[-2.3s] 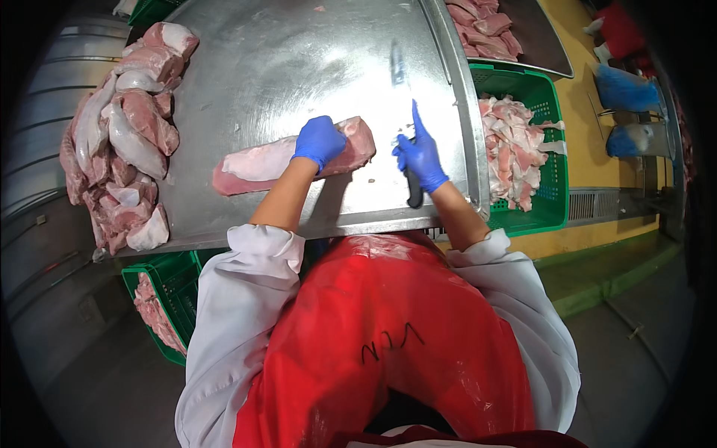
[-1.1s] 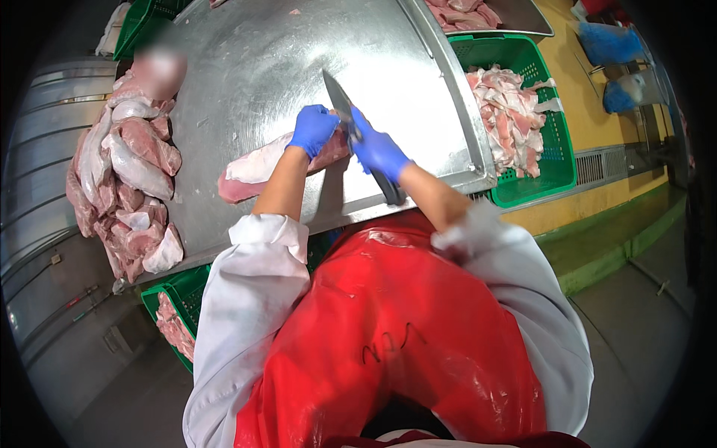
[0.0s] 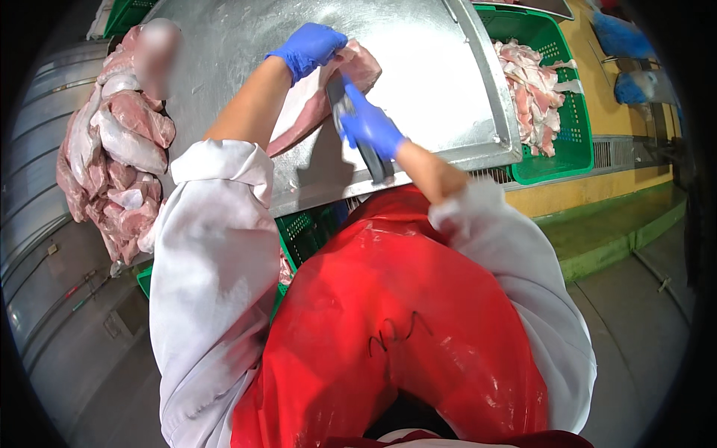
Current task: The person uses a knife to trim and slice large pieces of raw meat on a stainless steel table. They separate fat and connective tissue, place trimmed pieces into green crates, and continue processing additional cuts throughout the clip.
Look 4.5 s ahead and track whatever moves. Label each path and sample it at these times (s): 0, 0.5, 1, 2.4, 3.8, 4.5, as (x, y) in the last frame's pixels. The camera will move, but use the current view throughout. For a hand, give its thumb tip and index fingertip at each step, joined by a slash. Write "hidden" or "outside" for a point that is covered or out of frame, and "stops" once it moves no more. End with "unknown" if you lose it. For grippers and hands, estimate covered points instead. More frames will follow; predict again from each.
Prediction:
large black-handled knife: (350, 118) (319, 123) (306, 129) (260, 156) (337, 70) outside
lean pink pork loin: (311, 103) (301, 100) (288, 106) (219, 168) (289, 123) (314, 98)
wide strip of white fat: (319, 73) (311, 58) hidden (228, 135) hidden hidden
left hand: (333, 51)/(333, 52) (322, 26)/(325, 35) (315, 30)/(322, 32) (283, 79)/(273, 86) (262, 152)/(254, 150) (304, 44)/(294, 51)
right hand: (345, 118)/(347, 82) (324, 142)/(328, 98) (300, 133)/(307, 99) (266, 173)/(266, 140) (335, 79)/(336, 47) outside

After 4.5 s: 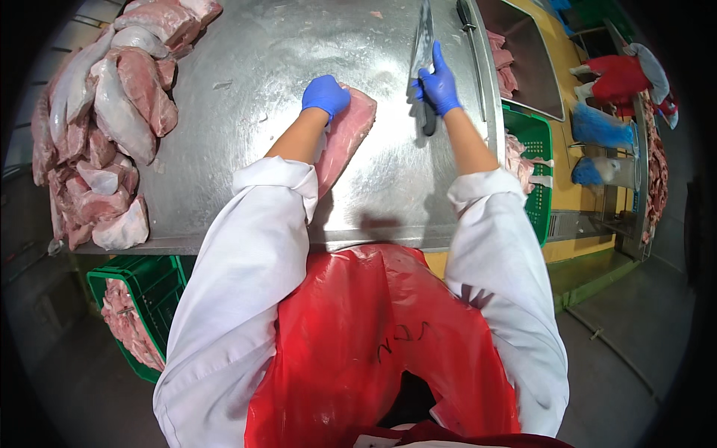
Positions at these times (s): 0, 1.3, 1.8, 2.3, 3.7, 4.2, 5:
large black-handled knife: (425, 67) (352, 103) (365, 174) (355, 158) (287, 211) (348, 133) (381, 95)
lean pink pork loin: (338, 143) (309, 155) (305, 164) (300, 159) (296, 168) (303, 165) (387, 139)
strip of pinkish membrane: hidden hidden (323, 111) (326, 121) (206, 281) (210, 284) hidden
left hand: (351, 88)/(333, 89) (335, 89)/(333, 90) (336, 71)/(337, 76) (349, 65)/(354, 70) (162, 166)/(177, 179) (189, 265)/(173, 252) (347, 122)/(343, 126)
right hand: (421, 71)/(438, 43) (349, 111)/(352, 81) (368, 182)/(359, 144) (354, 161)/(345, 127) (292, 220)/(286, 181) (343, 140)/(354, 103) (383, 107)/(374, 75)

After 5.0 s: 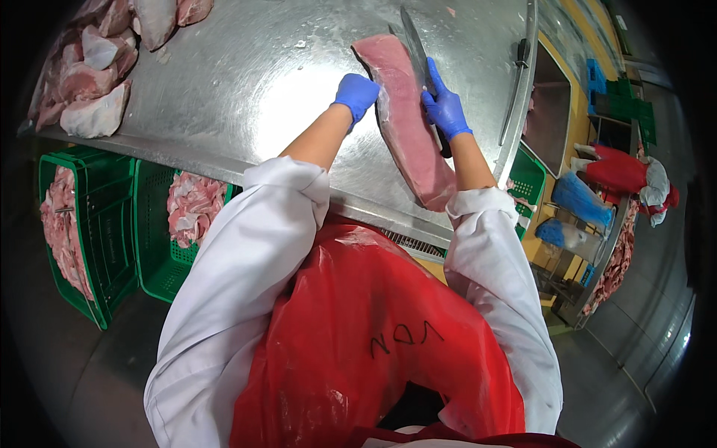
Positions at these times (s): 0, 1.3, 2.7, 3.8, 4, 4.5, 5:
large black-handled knife: (427, 81) (382, 111) (428, 161) (452, 218) (528, 225) (551, 225) (576, 226)
lean pink pork loin: (406, 123) (399, 123) (399, 123) (399, 123) (399, 123) (447, 132) (584, 74)
cut half of pink pork loin: hidden hidden hidden (413, 110) (577, 89) hidden hidden
left hand: (377, 90)/(370, 93) (374, 94)/(373, 96) (284, 122)/(290, 98) (434, 100)/(419, 75) (516, 120)/(501, 79) (458, 121)/(453, 130) outside
right hand: (423, 92)/(431, 61) (402, 133)/(383, 96) (418, 176)/(445, 157) (451, 233)/(463, 206) (514, 234)/(537, 223) (611, 264)/(624, 263) (569, 228)/(590, 224)

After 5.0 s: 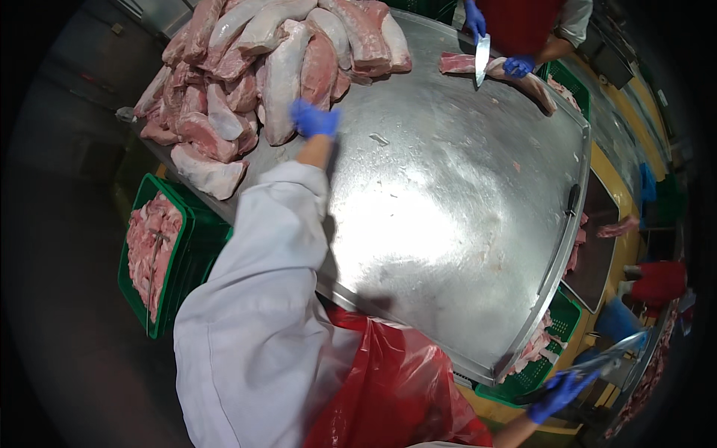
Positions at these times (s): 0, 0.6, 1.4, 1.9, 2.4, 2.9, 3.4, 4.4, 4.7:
large black-handled knife: (583, 370) (540, 346) (553, 330) (535, 376) (537, 357) (509, 318) (490, 205) (471, 242) (444, 251)
fat-covered pork loin: (282, 81) (311, 133) (459, 216) (481, 237) (410, 237) (414, 212) (437, 223) stops
left hand: (337, 110)/(300, 97) (300, 158)/(316, 169) (458, 222)/(454, 205) (470, 244)/(474, 224) (433, 216)/(420, 182) (444, 182)/(431, 147) (461, 196)/(473, 173) (436, 222)/(450, 200) (435, 219)/(449, 191)
right hand: (575, 372)/(597, 367) (524, 349)/(552, 342) (540, 337)/(565, 325) (523, 382)/(543, 375) (529, 361)/(547, 355) (493, 330)/(509, 317) (485, 209)/(503, 195) (471, 247)/(484, 228) (440, 259)/(457, 233)

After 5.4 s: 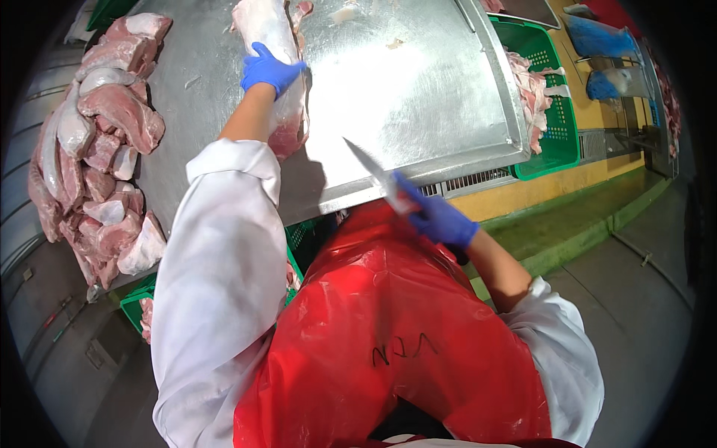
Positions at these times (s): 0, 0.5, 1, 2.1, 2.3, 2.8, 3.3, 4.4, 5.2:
large black-handled knife: (398, 196) (469, 128) (494, 111) (431, 67) (456, 59) (463, 94) (474, 101) (403, 80) (467, 52)
fat-covered pork loin: (280, 69) (258, 102) (258, 102) (258, 102) (258, 102) (258, 102) (311, 80) (322, 86) (310, 101)
small pink meat trimming: (303, 13) (303, 13) (281, 38) (421, 137) (437, 144) (247, 267) hidden hidden hidden
left hand: (295, 61)/(252, 45) (235, 84)/(223, 78) (287, 65)/(285, 61) (321, 184)/(315, 164) (423, 153)/(435, 138) (239, 258)/(242, 243) (341, 97)/(329, 61) (318, 100)/(314, 84) (390, 56)/(378, 52)
right hand: (413, 211)/(400, 168) (477, 152)/(481, 107) (500, 135)/(498, 93) (444, 87)/(433, 43) (466, 84)/(459, 36) (468, 114)/(471, 67) (476, 123)/(482, 79) (394, 88)/(413, 52) (462, 68)/(479, 36)

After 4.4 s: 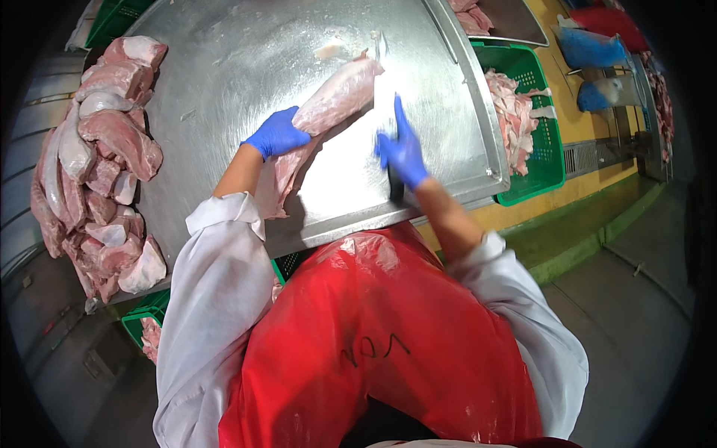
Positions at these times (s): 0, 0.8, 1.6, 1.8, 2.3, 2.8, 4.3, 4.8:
large black-handled knife: (388, 118) (451, 86) (392, 118) (362, 87) (376, 147) (316, 148) (269, 250) (265, 135)
fat-covered pork loin: (314, 118) (302, 133) (290, 144) (299, 135) (304, 132) (301, 131) (282, 173) (280, 176)
long thin strip of meat: hidden hidden hidden (329, 70) (308, 76) (291, 87) (162, 381) hidden
left hand: (308, 136)/(306, 118) (377, 92)/(366, 88) (340, 84)/(336, 95) (337, 71)/(334, 82) (292, 44)/(292, 53) (269, 12)/(273, 26) outside (251, 230)/(246, 237)
right hand: (379, 126)/(398, 89) (446, 103)/(464, 69) (398, 127)/(384, 92) (363, 94)/(353, 61) (391, 157)/(365, 125) (324, 154)/(299, 123) (273, 239)/(241, 236) (284, 134)/(245, 119)

